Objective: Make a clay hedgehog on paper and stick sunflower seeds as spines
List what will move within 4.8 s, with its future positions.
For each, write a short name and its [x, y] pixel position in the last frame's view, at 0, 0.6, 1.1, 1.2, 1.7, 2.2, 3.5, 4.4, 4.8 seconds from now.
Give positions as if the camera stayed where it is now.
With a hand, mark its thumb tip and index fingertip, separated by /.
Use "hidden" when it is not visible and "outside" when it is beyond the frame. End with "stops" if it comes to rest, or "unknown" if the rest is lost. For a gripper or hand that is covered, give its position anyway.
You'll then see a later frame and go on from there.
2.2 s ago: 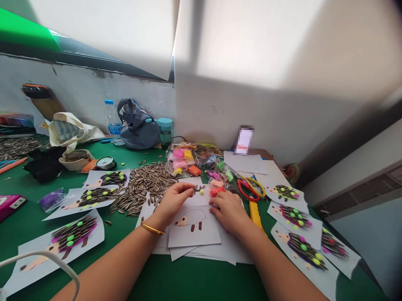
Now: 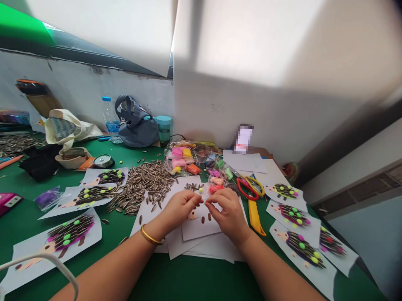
left hand: [201, 197]/[201, 205] [190, 204]/[195, 204] stops
right hand: [208, 201]/[207, 203] [216, 200]/[212, 201] [219, 204]/[212, 201] [219, 206]/[212, 204] [220, 206]/[212, 204] [222, 203]/[214, 200] [220, 208]/[211, 207] stops

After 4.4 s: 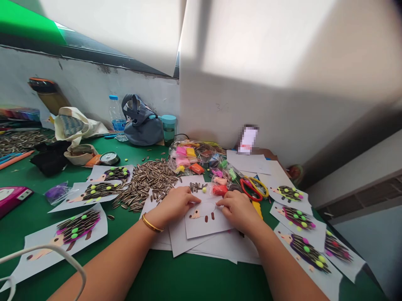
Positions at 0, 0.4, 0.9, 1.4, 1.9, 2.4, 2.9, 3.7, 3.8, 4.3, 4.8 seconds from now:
left hand: [194, 204]/[201, 202] [194, 204]/[201, 203] [194, 204]/[201, 203] [194, 204]/[201, 202] [194, 204]/[201, 203] [192, 203]/[201, 203] [201, 202]/[203, 199] [214, 203]/[211, 210] [213, 204]/[211, 210] [207, 202]/[207, 205] [206, 198]/[202, 201]
right hand: [225, 205]/[216, 205] [226, 208]/[216, 206] [224, 202]/[219, 202] [221, 204]/[219, 207] [220, 203]/[218, 205] [221, 204]/[220, 207] [215, 204]/[214, 205] [213, 204]/[209, 206] [214, 204]/[211, 207] [217, 202]/[214, 204] [222, 198]/[219, 199]

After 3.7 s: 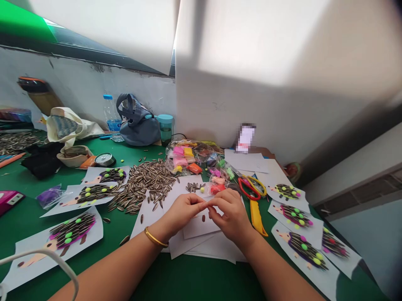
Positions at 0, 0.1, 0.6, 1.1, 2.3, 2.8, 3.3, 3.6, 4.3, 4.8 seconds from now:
small plastic bag of red clay: [217, 189] [217, 189] [217, 189] [217, 189] [217, 190] [215, 187] [209, 193] [208, 196] [215, 190] [216, 190]
left hand: [211, 204]/[209, 210] [211, 204]/[209, 211] [205, 203]/[204, 206] [203, 199]/[200, 202] [200, 200]/[199, 201] [201, 197]/[200, 200] [199, 195]/[202, 194] [199, 195]/[203, 194] [193, 199]/[201, 198] [190, 206]/[201, 205]
right hand: [210, 205]/[207, 207] [212, 205]/[208, 208] [215, 203]/[212, 205] [220, 198]/[217, 199] [222, 194]/[219, 186] [221, 191]/[215, 182] [213, 197]/[209, 190] [211, 199]/[207, 193] [221, 191]/[217, 186] [222, 212]/[224, 212]

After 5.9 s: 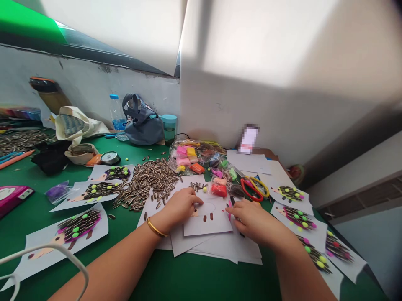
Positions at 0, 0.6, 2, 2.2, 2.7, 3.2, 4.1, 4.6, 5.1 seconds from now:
right hand: [235, 219]/[224, 214] [231, 215]/[221, 203] [226, 211]/[215, 199] [227, 211]/[216, 202] [229, 211]/[217, 205] [229, 212]/[216, 207] [232, 207]/[221, 204] [229, 206]/[218, 198] [227, 209]/[216, 200]

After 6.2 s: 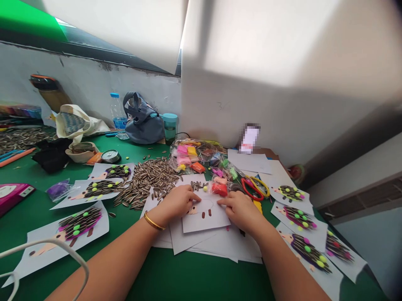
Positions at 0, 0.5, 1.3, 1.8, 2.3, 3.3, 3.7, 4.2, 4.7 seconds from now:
right hand: [227, 206]/[217, 202] [227, 206]/[217, 202] [227, 203]/[218, 202] [226, 206]/[214, 201] [227, 206]/[215, 198] [227, 204]/[215, 200] [205, 216]/[194, 215] [202, 212]/[191, 215] [202, 212]/[191, 215]

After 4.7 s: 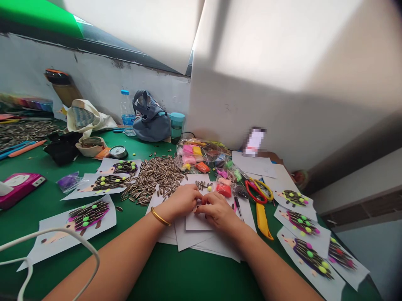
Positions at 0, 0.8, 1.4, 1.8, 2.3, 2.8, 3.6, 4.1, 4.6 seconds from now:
right hand: [206, 211]/[195, 213] [208, 211]/[198, 213] [207, 214]/[195, 214] [207, 216]/[194, 216] [208, 216]/[195, 216] [209, 219]/[196, 218] [207, 220]/[196, 219] [208, 220]/[194, 218] [212, 215]/[197, 211]

